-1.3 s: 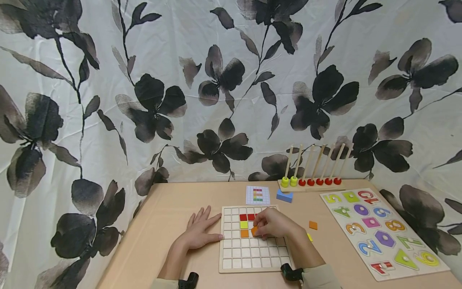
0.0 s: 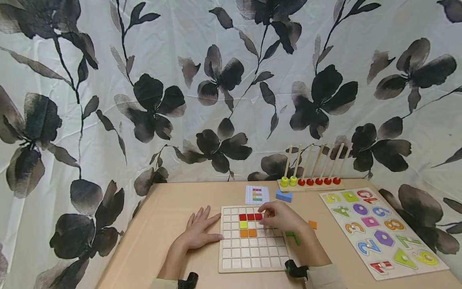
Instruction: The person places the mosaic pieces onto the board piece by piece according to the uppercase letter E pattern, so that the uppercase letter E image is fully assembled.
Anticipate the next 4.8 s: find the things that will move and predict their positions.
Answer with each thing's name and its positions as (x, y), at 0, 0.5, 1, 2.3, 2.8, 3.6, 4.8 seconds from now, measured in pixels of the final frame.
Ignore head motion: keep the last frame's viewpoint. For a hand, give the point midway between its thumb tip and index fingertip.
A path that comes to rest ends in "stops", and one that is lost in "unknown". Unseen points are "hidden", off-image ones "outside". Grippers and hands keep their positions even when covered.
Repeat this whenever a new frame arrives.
orange square mosaic tile: (313, 225) (313, 225) (313, 225) (312, 223) (301, 211) (280, 213) (262, 226)
right hand: (258, 219) (273, 209) (288, 208) (310, 225) (299, 213) (279, 213) (258, 226)

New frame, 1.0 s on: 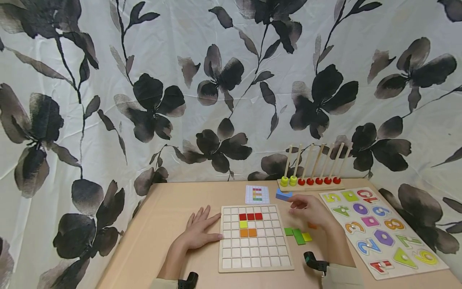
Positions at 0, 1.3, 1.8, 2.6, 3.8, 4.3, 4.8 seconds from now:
orange square mosaic tile: (312, 225) (312, 222) (301, 210) (280, 213) (262, 226) (261, 230) (261, 231)
right hand: (288, 208) (310, 225) (299, 212) (279, 213) (258, 226) (257, 231) (257, 233)

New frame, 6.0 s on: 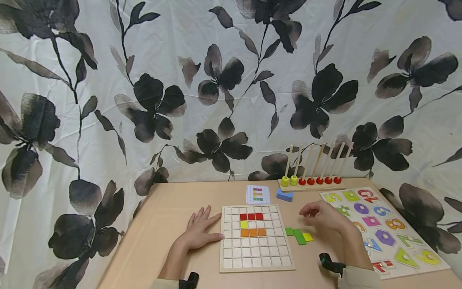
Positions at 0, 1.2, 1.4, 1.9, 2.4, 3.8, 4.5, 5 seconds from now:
yellow square mosaic tile: (308, 237) (307, 236) (307, 236) (303, 227) (289, 211) (248, 226) (245, 238) (245, 241)
right hand: (301, 221) (307, 239) (307, 238) (304, 228) (288, 210) (248, 229) (245, 243) (244, 245)

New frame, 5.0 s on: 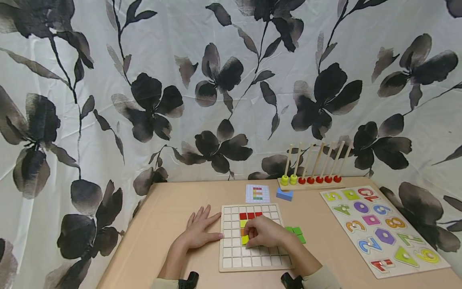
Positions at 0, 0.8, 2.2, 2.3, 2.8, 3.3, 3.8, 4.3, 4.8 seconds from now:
green square mosaic tile: (289, 229) (289, 229) (289, 229) (289, 229) (289, 231) (288, 229) (285, 221) (273, 217) (263, 219)
right hand: (244, 245) (244, 245) (281, 219) (285, 225) (287, 233) (287, 229) (285, 220) (270, 217) (261, 220)

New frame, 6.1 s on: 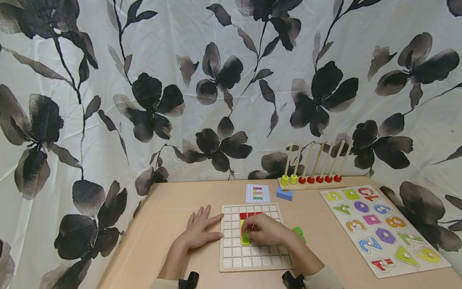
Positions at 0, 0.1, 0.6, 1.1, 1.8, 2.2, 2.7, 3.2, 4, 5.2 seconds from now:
green square mosaic tile: (246, 238) (245, 240) (246, 247) (246, 251) stops
right hand: (244, 238) (243, 240) (242, 248) (243, 250) (244, 243) (253, 227) (264, 219) (277, 216) (294, 230) (297, 232)

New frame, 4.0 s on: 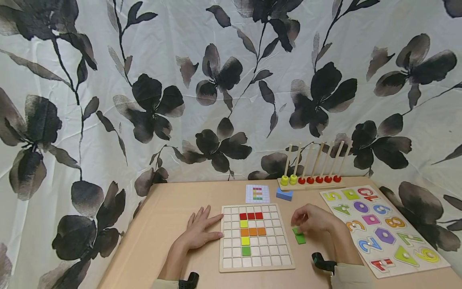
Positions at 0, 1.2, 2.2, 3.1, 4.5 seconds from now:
green square mosaic tile: (297, 230) (298, 229) (297, 227) (292, 220) (262, 228)
right hand: (294, 230) (297, 232) (295, 230) (291, 221) (262, 230)

